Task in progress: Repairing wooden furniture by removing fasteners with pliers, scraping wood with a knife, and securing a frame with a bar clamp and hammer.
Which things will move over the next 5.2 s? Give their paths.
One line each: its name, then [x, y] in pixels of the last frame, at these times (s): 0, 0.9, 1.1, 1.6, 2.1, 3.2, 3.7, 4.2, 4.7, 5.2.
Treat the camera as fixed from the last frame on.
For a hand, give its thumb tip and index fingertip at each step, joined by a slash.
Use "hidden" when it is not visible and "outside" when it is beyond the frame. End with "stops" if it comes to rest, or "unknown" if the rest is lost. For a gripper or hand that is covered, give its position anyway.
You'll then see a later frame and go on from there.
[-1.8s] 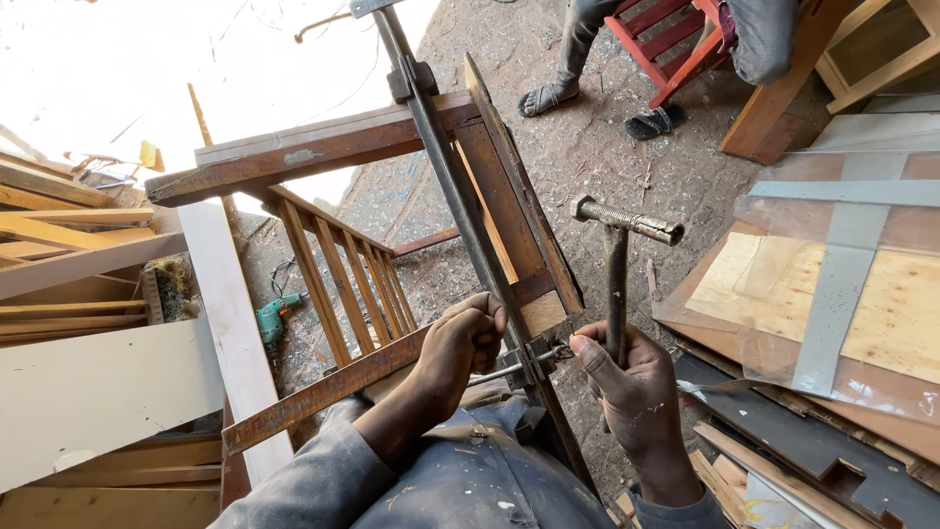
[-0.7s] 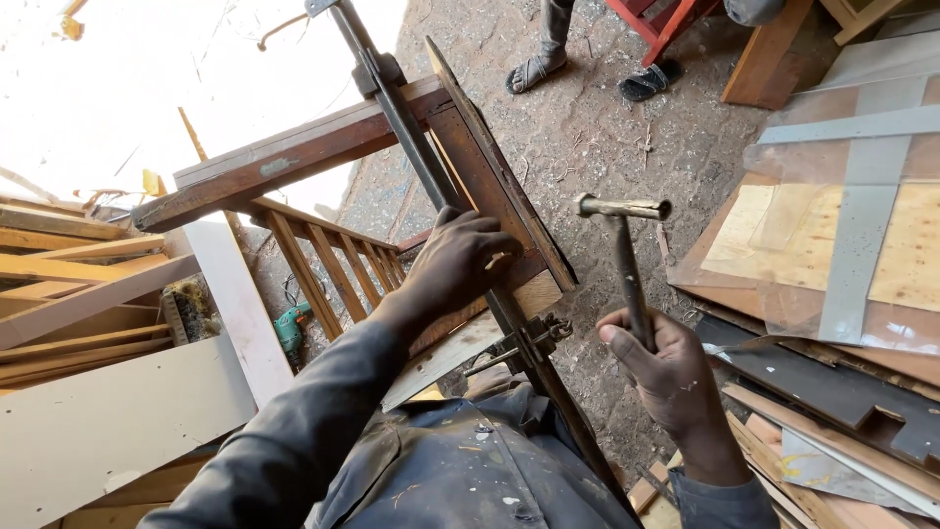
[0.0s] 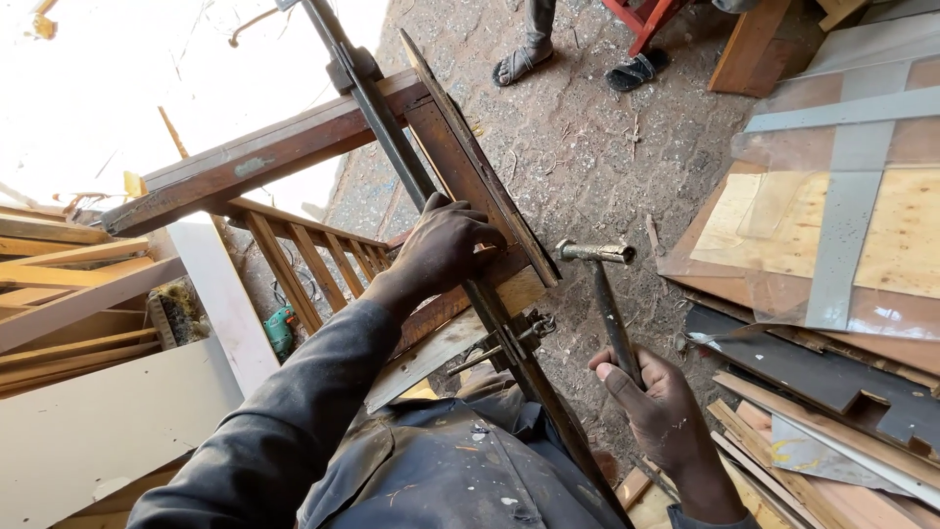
metal T-shaped hammer: [609, 310] [597, 299] [560, 295] [563, 288] [548, 298] [544, 299] [552, 291] [562, 294] [609, 322] [550, 302]
left hand: [503, 257]/[503, 254] [501, 256]/[500, 252] [502, 256]/[503, 252] [497, 254]/[503, 252] [501, 256]/[498, 254] [505, 258]/[494, 254] [493, 251]/[495, 249] [404, 285]/[398, 309] [396, 288]/[399, 326] [392, 291]/[396, 331]
right hand: [602, 370]/[590, 373] [599, 376]/[577, 345] [587, 368]/[576, 335] [592, 363]/[566, 339] [577, 363]/[579, 326] [580, 360]/[576, 304] [585, 355]/[578, 312] [583, 364]/[565, 369] [601, 373]/[586, 374] [588, 353]/[584, 362]

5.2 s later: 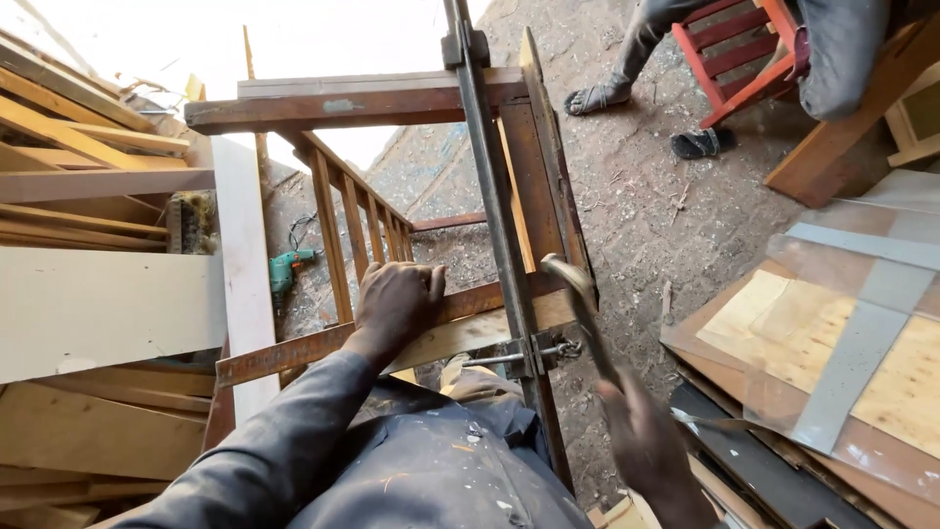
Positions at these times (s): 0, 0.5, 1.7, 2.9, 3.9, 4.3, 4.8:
metal T-shaped hammer: [589, 331] [598, 323] [660, 354] [696, 397] [624, 370] [625, 370] [655, 418]
right hand: [614, 392]/[603, 399] [615, 386]/[605, 375] [643, 411]/[622, 409] [646, 421]/[622, 409] [625, 413]/[608, 408] [617, 406]/[607, 403] [618, 418]/[631, 423]

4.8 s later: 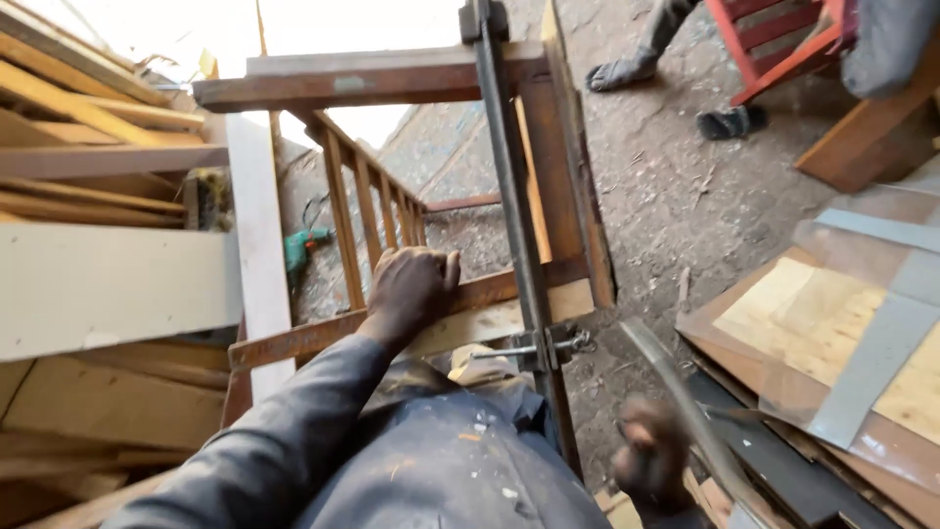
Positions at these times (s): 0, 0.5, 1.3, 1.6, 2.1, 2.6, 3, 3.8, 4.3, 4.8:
metal T-shaped hammer: [668, 416] [603, 318] [628, 354] [595, 323] [632, 320] [597, 273] [574, 256] [649, 243] [629, 264] [699, 331]
small metal nail: hidden hidden hidden hidden hidden [517, 312] [538, 308] [579, 301] [582, 317] hidden
left hand: [458, 256]/[443, 298] [460, 259]/[448, 297] [458, 257]/[445, 297] [460, 256]/[448, 293] [445, 238]/[450, 262] [520, 286]/[551, 281] [550, 300]/[576, 287] [528, 278]/[546, 286] [579, 302]/[575, 304] [586, 265]/[594, 254]
right hand: [631, 414]/[644, 419] [622, 380]/[617, 379] [631, 401]/[627, 389] [624, 384]/[620, 380] [635, 382]/[612, 404] [568, 352]/[569, 360] [540, 329]/[544, 338] [584, 323]/[582, 327] [589, 338]/[581, 337] [651, 392]/[645, 394]

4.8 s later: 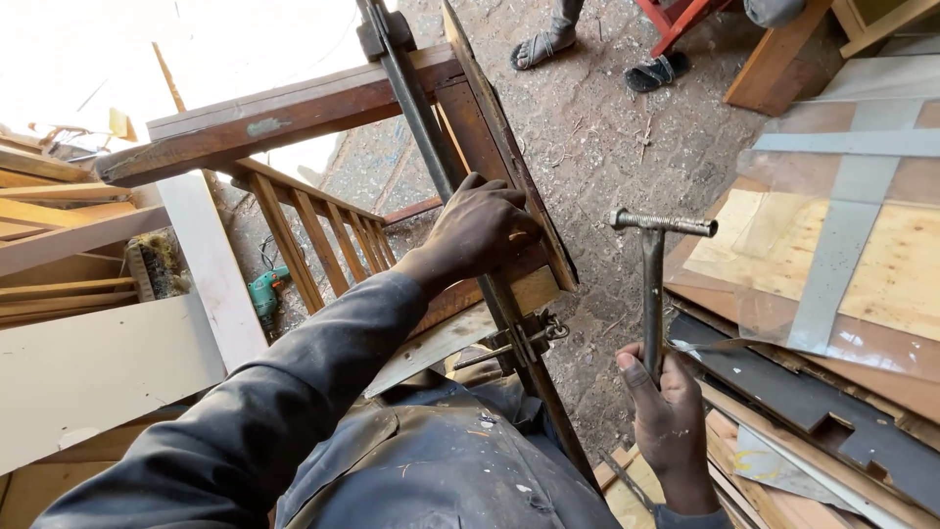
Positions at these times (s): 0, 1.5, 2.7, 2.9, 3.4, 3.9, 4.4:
metal T-shaped hammer: [654, 291] [589, 311] [586, 313] [568, 301] [588, 318] [613, 343] [563, 301]
left hand: [537, 251]/[543, 239] [535, 246]/[542, 241] [532, 247]/[535, 243] [534, 250]/[534, 242] [520, 225]/[532, 218] [418, 282]/[407, 298] [413, 281]/[409, 306]
right hand: [622, 359]/[617, 361] [605, 385]/[579, 368] [596, 382]/[581, 370] [583, 365]/[574, 363] [595, 389]/[581, 380] [601, 390]/[588, 385] [579, 364]/[577, 359]

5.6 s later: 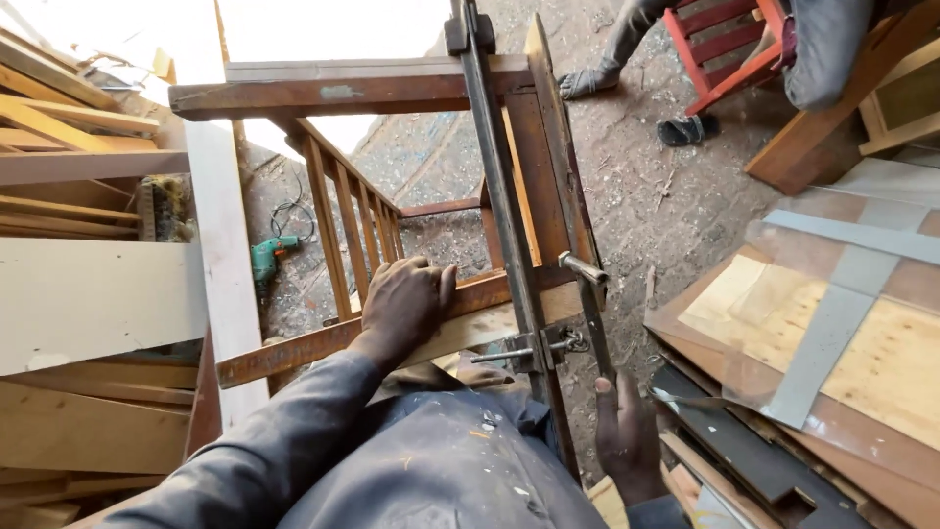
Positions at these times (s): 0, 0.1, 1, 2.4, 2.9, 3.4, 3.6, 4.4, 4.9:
metal T-shaped hammer: [595, 325] [641, 375] [609, 362] [642, 385] [584, 319] [614, 334] [652, 336] [645, 367] [655, 359]
left hand: [455, 271]/[443, 304] [454, 272]/[441, 307] [453, 273]/[443, 302] [453, 272]/[440, 300] [456, 268]/[444, 302] [465, 263]/[467, 285] [490, 266]/[507, 267] [547, 263]/[535, 271] [549, 259]/[542, 263]
right hand: [607, 390]/[600, 387] [618, 416]/[603, 403] [616, 403]/[609, 411] [623, 409]/[623, 399] [607, 378]/[600, 380] [620, 390]/[607, 395] [647, 397]/[630, 413] [656, 422]/[654, 418] [668, 419]/[660, 418]

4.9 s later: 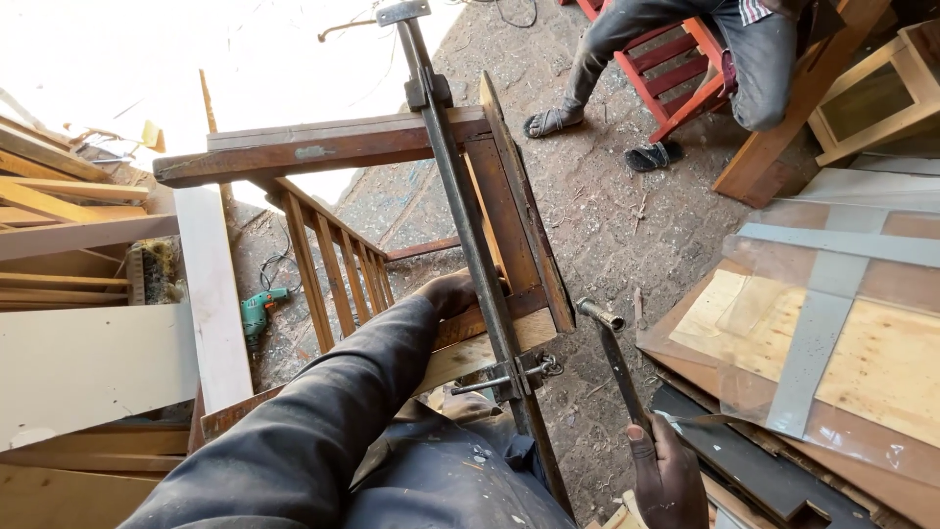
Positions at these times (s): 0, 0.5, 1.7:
metal T-shaped hammer: [618, 369] [619, 382] [400, 321]
left hand: [511, 282]/[506, 287] [506, 287]/[503, 288] [412, 360]/[434, 343]
right hand: [634, 426]/[631, 426] [633, 435]/[627, 439] [459, 392]/[456, 369]

